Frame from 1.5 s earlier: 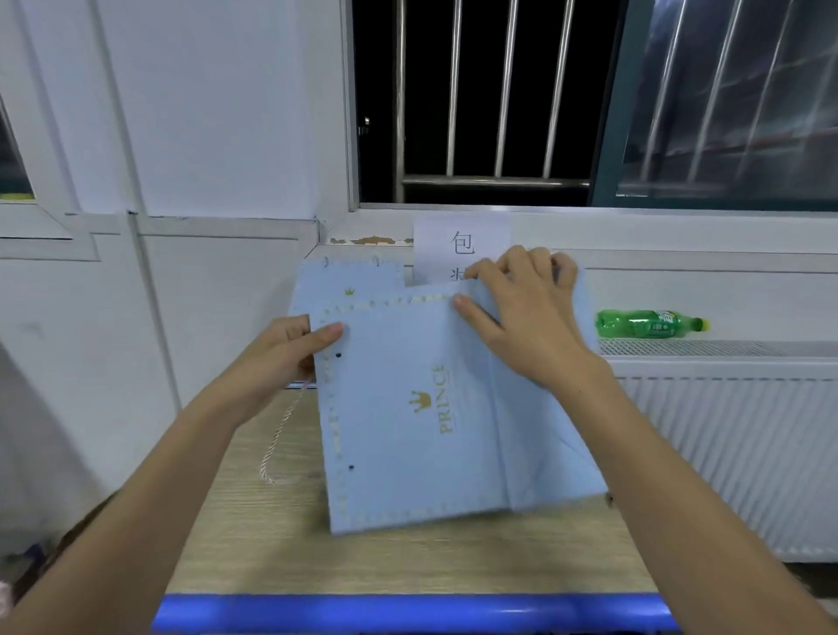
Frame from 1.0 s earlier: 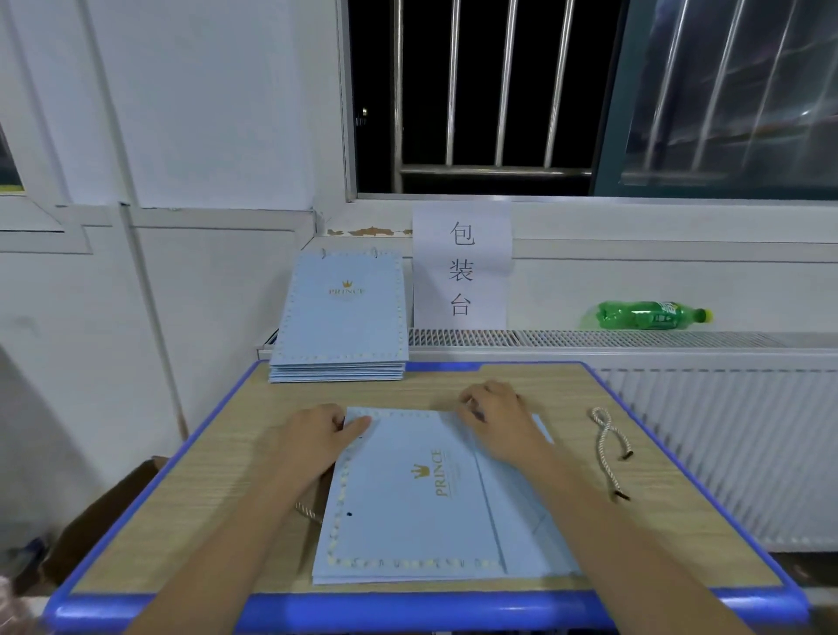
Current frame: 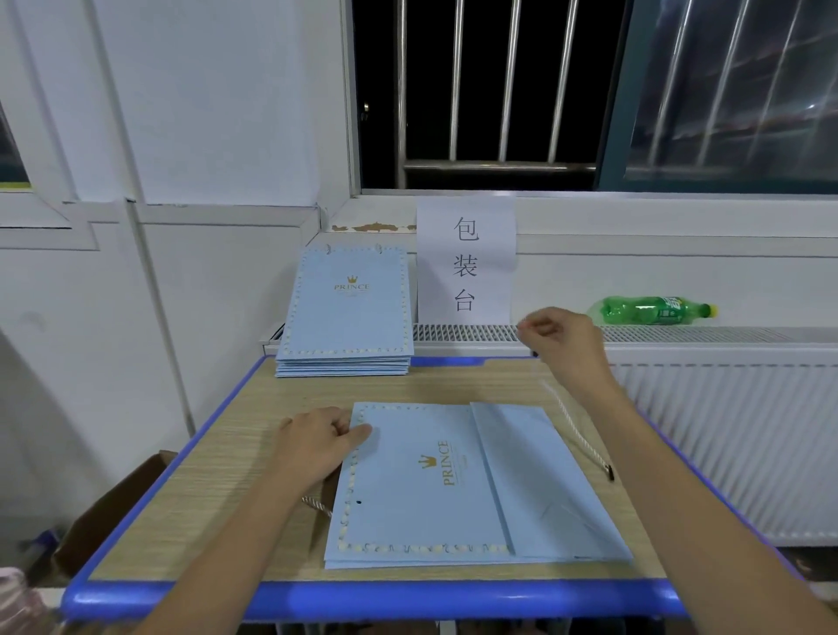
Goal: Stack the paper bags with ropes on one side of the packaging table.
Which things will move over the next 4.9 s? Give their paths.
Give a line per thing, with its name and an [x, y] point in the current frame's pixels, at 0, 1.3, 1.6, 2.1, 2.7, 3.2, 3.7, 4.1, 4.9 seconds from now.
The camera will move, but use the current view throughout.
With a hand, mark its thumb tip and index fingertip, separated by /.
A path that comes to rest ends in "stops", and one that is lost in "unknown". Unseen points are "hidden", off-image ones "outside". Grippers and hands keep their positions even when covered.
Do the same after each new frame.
white rope handle: [570, 419] [474, 429] [474, 436] [466, 434] [467, 432] [465, 436] [463, 437] [402, 409] [382, 423]
left hand: [367, 419]/[336, 438] [362, 421]/[357, 441] [346, 425]/[377, 424] [375, 423]/[373, 434] [365, 430]/[376, 436] [361, 424]/[358, 440] [369, 424]/[363, 388] [378, 439]/[359, 448] [334, 399]/[311, 423]
right hand: [521, 335]/[520, 334] [376, 411]/[375, 409] [369, 412]/[377, 408] [378, 421]/[373, 418] [372, 415]/[381, 419] [372, 413]/[381, 421] [381, 403]/[384, 420] [372, 401]/[393, 417] [441, 408]/[437, 426]

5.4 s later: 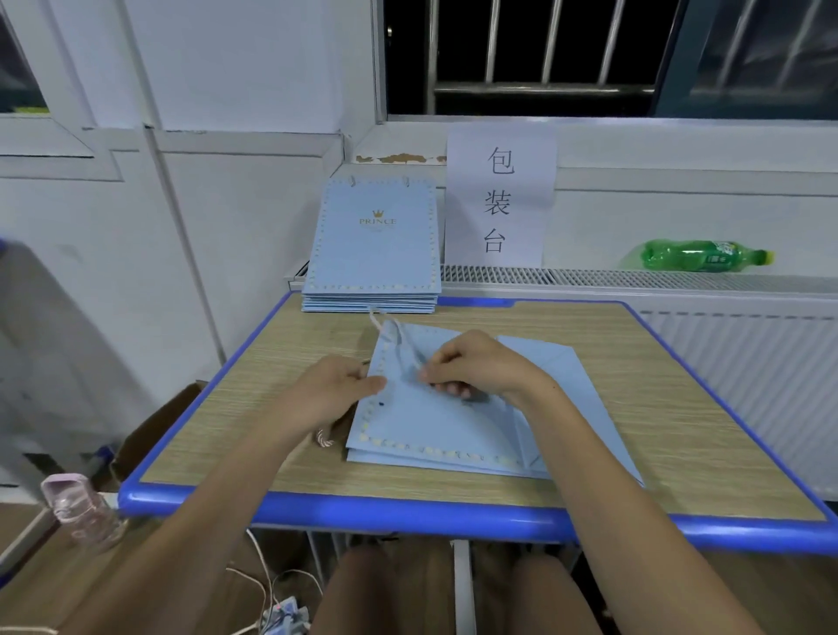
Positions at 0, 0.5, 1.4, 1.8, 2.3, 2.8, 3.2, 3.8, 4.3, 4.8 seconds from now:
light blue paper bag: [484, 403] [490, 400] [497, 397] [502, 398] [507, 400] [507, 399] [510, 399] [500, 408] [492, 264] [495, 443]
white rope handle: [390, 325] [403, 344] [412, 347] [414, 351] [416, 357] [372, 366] [363, 370] [331, 367] [360, 159] [447, 289]
left hand: [386, 376]/[367, 395] [384, 368]/[375, 382] [393, 386]/[419, 373] [390, 382]/[391, 330] [417, 403]/[414, 395] [371, 364]/[343, 389] [344, 373]/[347, 348] [318, 352]/[323, 353] [319, 140]/[324, 127] [456, 232]/[450, 246]
right hand: [413, 376]/[429, 385] [390, 381]/[392, 386] [395, 388]/[405, 376] [393, 379]/[404, 372] [396, 368]/[416, 374] [417, 349]/[416, 358] [409, 377]/[407, 351] [381, 485]/[395, 367] [501, 240]/[500, 236] [512, 358]/[517, 343]

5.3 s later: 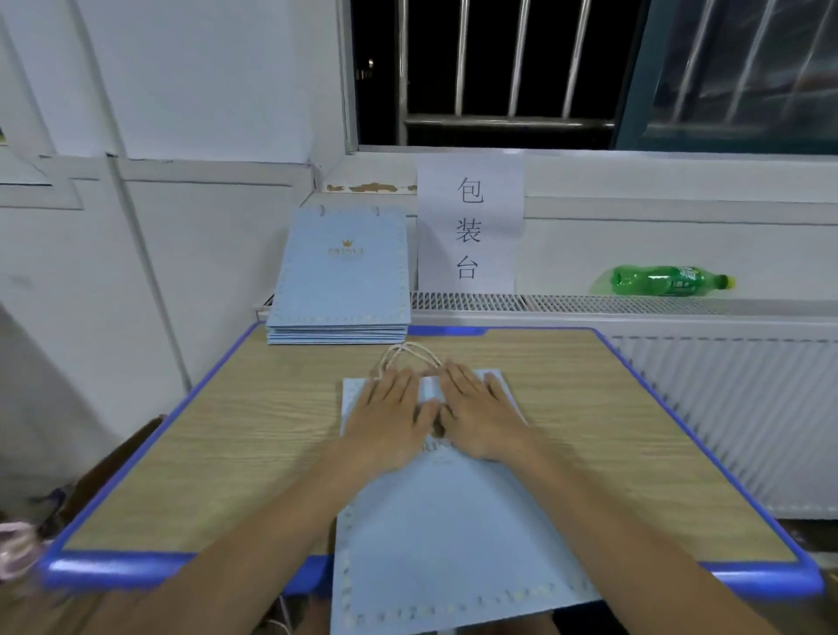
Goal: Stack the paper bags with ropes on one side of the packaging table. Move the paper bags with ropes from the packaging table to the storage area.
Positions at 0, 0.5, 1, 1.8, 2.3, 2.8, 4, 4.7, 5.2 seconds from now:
light blue paper bag: [445, 491] [442, 487] [440, 486] [446, 397] [398, 248] [345, 193] [344, 294] [373, 277] [451, 294]
white rope handle: [410, 347] [410, 347] [410, 347] [434, 288] [392, 171] [341, 133] [345, 221] [372, 199] [460, 196]
stack of light blue paper bags: [343, 275] [343, 275] [343, 275] [343, 275] [343, 275] [343, 275] [334, 237] [357, 206] [430, 214]
left hand: [431, 393]/[417, 363] [423, 402]/[408, 362] [404, 402]/[392, 365] [383, 370]/[384, 326] [336, 243]/[349, 225] [297, 202]/[301, 190] [308, 254]/[313, 286] [333, 247]/[343, 256] [417, 228]/[415, 278]
right hand: [439, 400]/[443, 360] [433, 397]/[443, 359] [441, 390]/[448, 362] [501, 356]/[505, 323] [458, 243]/[460, 226] [396, 196]/[407, 179] [385, 273]/[397, 286] [409, 258]/[404, 284] [494, 244]/[480, 274]

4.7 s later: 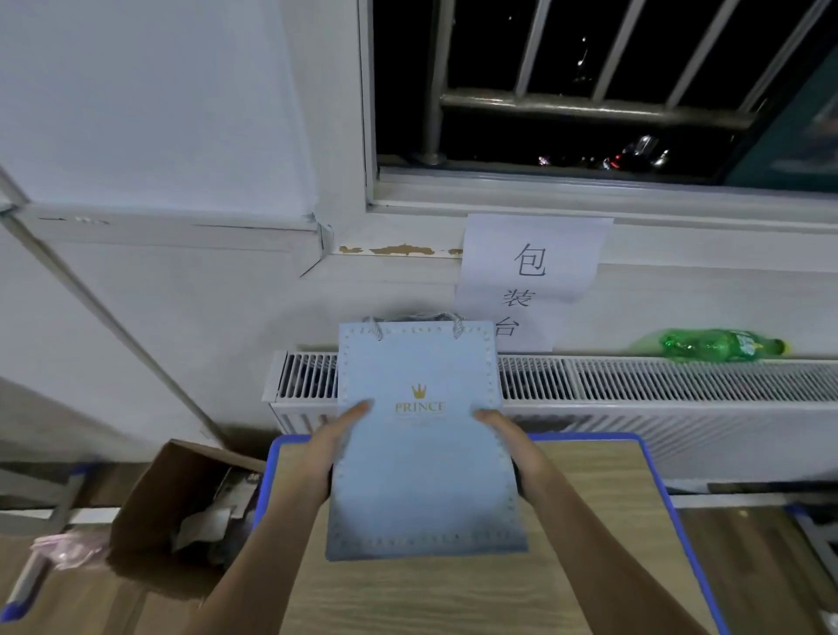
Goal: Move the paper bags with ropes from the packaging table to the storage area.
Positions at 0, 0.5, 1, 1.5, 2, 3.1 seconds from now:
light blue paper bag: [423, 436] [519, 483] [702, 526] outside outside hidden
white rope handle: [416, 318] [540, 352] [778, 398] outside outside hidden
stack of light blue paper bags: [423, 443] [529, 503] [752, 564] outside outside hidden
left hand: [375, 410]/[388, 418] [487, 417]/[469, 423] [660, 450]/[646, 439] outside outside unknown
right hand: [467, 420]/[455, 427] [584, 464]/[551, 454] [818, 555]/[753, 538] outside outside unknown

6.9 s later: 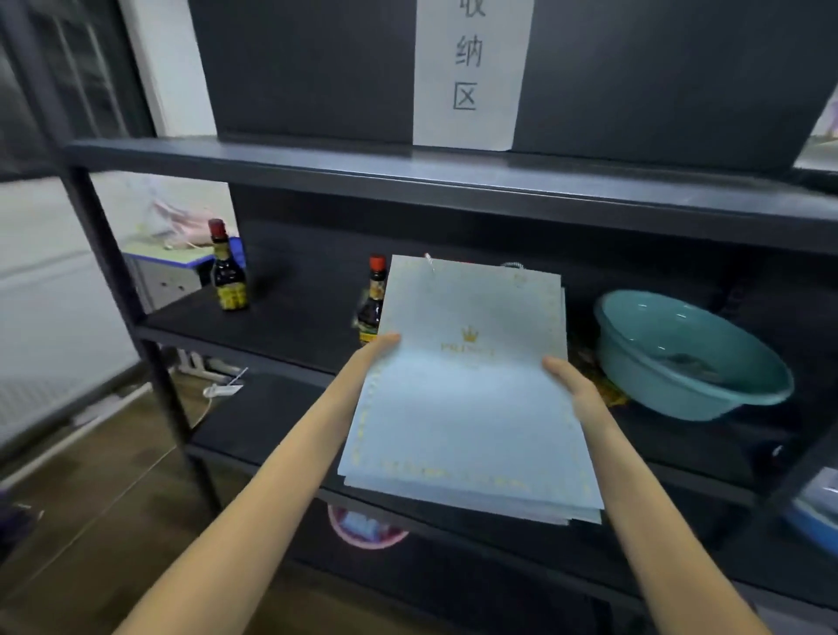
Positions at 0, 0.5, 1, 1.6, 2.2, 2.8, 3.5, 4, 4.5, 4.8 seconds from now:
light blue paper bag: [471, 373] [311, 196] [428, 24] [452, 103] [455, 108] [447, 99] [451, 107] stops
stack of light blue paper bags: [471, 386] [312, 219] [425, 88] [450, 129] [453, 131] [445, 120] [449, 129] [455, 138] [448, 142] [452, 147]
right hand: [539, 359]/[516, 366] [406, 173]/[376, 188] [503, 7]/[493, 30] [503, 93]/[488, 117] [513, 86]/[490, 95] [504, 82]/[490, 80] [504, 86]/[495, 98] [509, 97]/[492, 113] [503, 82]/[489, 100] [507, 79]/[509, 72]

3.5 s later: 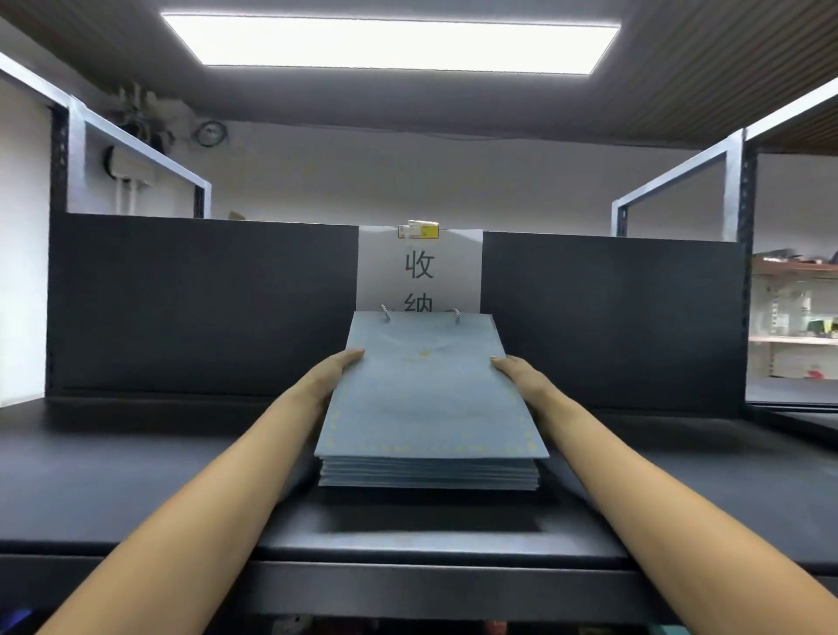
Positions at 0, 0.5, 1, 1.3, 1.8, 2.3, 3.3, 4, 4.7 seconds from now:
left hand: [366, 352]/[379, 368] [370, 353]/[383, 360] [362, 347]/[374, 359] [361, 333]/[367, 319] [364, 338]/[381, 347] [361, 343]/[373, 343] [354, 354]/[365, 367] [352, 356]/[369, 366] [361, 351]/[377, 362]
right hand: [491, 358]/[480, 370] [487, 362]/[471, 379] [483, 351]/[466, 366] [485, 346]/[478, 333] [489, 341]/[462, 355] [486, 349]/[469, 363] [483, 352]/[472, 374] [484, 350]/[468, 361] [470, 362]/[456, 376]

